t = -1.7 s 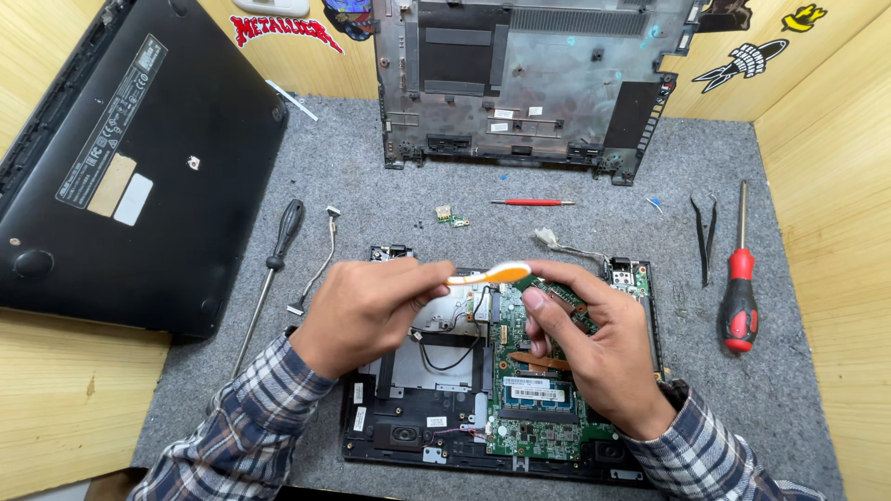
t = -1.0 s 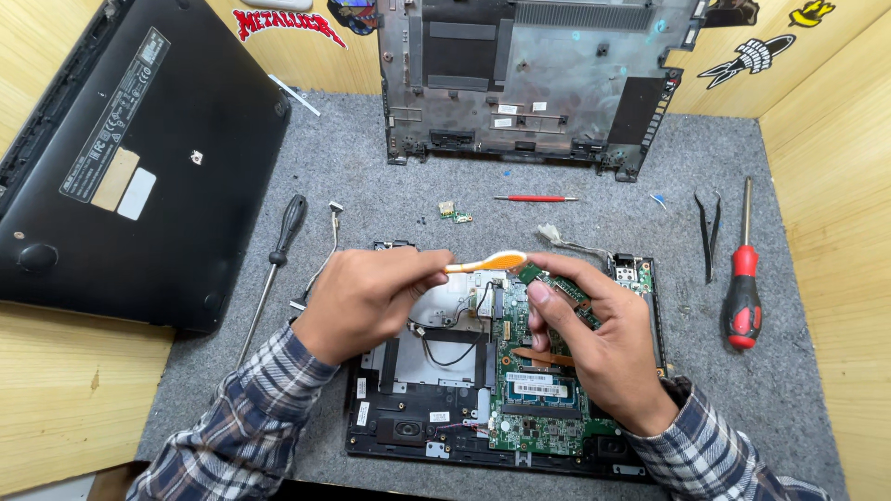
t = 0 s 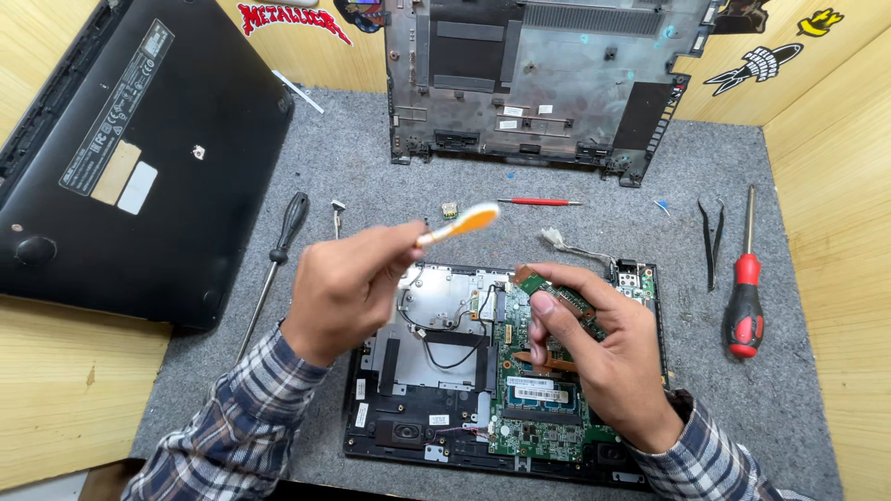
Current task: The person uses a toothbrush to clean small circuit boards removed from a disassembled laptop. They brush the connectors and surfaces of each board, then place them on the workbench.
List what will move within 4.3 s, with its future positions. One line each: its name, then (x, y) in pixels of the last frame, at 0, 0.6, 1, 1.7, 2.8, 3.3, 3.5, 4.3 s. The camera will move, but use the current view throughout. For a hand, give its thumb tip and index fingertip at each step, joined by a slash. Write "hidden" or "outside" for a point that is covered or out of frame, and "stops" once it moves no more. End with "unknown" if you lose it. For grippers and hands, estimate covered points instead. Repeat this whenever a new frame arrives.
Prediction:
orange and white toothbrush: (436, 235) (409, 215) (419, 222) (428, 230) (456, 324) (452, 301) (454, 307) (459, 294)
small green circuit board: (561, 299) (556, 303) (538, 297) (541, 300) (486, 311) (483, 347) (480, 351) (529, 292)
left hand: (414, 249)/(428, 233) (402, 233)/(413, 227) (412, 240)/(419, 231) (417, 250)/(424, 237) (438, 307)/(463, 294) (435, 297)/(460, 283) (435, 300)/(465, 285) (450, 308)/(463, 279)
right hand: (541, 301)/(522, 278) (537, 309)/(515, 280) (541, 300)/(539, 288) (544, 295)/(548, 275) (502, 340)/(516, 302) (499, 345)/(482, 309) (497, 349)/(479, 310) (525, 305)/(518, 273)

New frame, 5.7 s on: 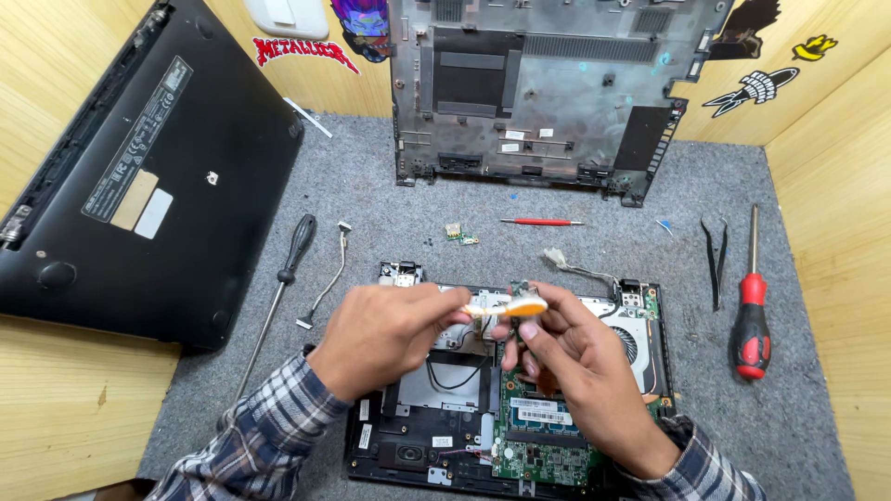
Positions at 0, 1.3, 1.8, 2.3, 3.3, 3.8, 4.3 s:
orange and white toothbrush: (486, 310) (485, 311) (486, 314) (479, 308) (470, 298) (474, 305) (461, 286)
small green circuit board: (526, 320) (554, 288) (523, 322) (498, 341) (526, 313) (519, 327) (535, 307)
left hand: (460, 313)/(461, 308) (465, 319)/(459, 313) (467, 322)/(461, 311) (461, 315)/(455, 307) (450, 310)/(459, 299) (453, 313)/(461, 303) (445, 299)/(451, 290)
right hand: (525, 329)/(517, 293) (553, 310)/(544, 272) (532, 332)/(523, 282) (499, 356)/(505, 361) (529, 329)/(518, 287) (518, 339)/(502, 318) (541, 327)/(528, 286)

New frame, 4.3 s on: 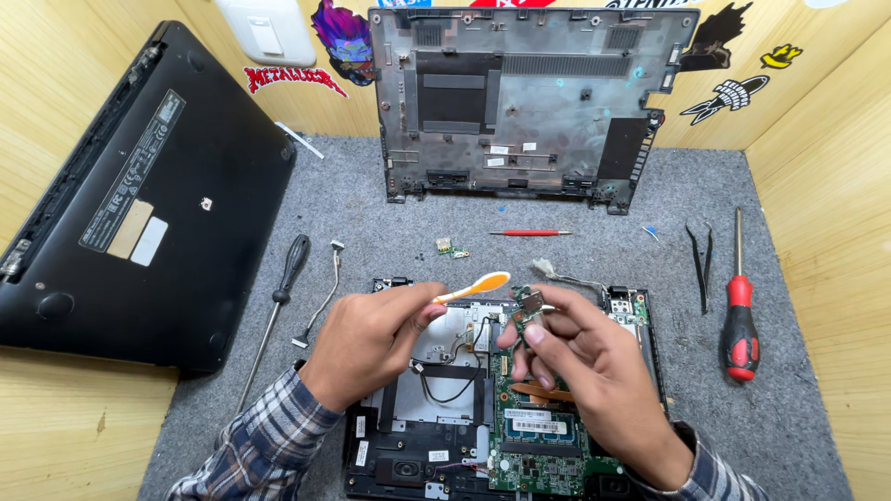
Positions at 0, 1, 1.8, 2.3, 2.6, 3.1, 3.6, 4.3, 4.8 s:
orange and white toothbrush: (454, 295) (482, 334) (454, 313) (476, 331) (407, 252) (478, 338) (469, 318) (459, 345) (455, 314)
small green circuit board: (526, 313) (553, 339) (547, 332) (547, 338) (540, 335) (565, 356) (549, 334) (549, 343) (539, 320)
left hand: (438, 309)/(445, 300) (464, 339)/(465, 330) (437, 317)/(443, 316) (456, 333)/(454, 332) (396, 273)/(399, 261) (463, 349)/(463, 347) (453, 322)/(441, 327) (443, 348)/(452, 337) (442, 325)/(449, 317)
right hand: (532, 333)/(519, 293) (542, 330)/(534, 310) (540, 334)/(542, 322) (540, 335)/(537, 326) (529, 338)/(534, 327) (535, 335)/(537, 327) (529, 330)/(536, 320) (546, 342)/(550, 328) (524, 340)/(530, 277)

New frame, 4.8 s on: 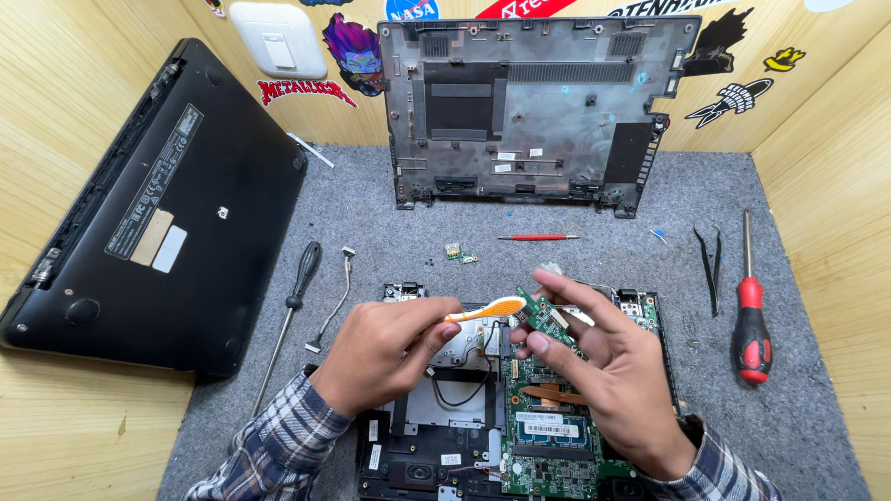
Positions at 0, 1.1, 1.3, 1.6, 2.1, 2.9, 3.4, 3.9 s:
orange and white toothbrush: (465, 316) (494, 331) (463, 299) (485, 318) (473, 308) (465, 304) (483, 320) (503, 337)
left hand: (452, 327)/(459, 319) (475, 339)/(475, 336) (449, 311)/(451, 303) (466, 329)/(471, 314) (459, 322)/(460, 312) (449, 314)/(448, 308) (468, 329)/(462, 330) (479, 341)/(466, 344)
right hand: (534, 341)/(538, 279) (526, 345)/(523, 282) (528, 347)/(527, 283) (527, 342)/(522, 283) (527, 343)/(530, 283) (527, 348)/(531, 281) (529, 350)/(537, 278) (519, 361)/(523, 279)

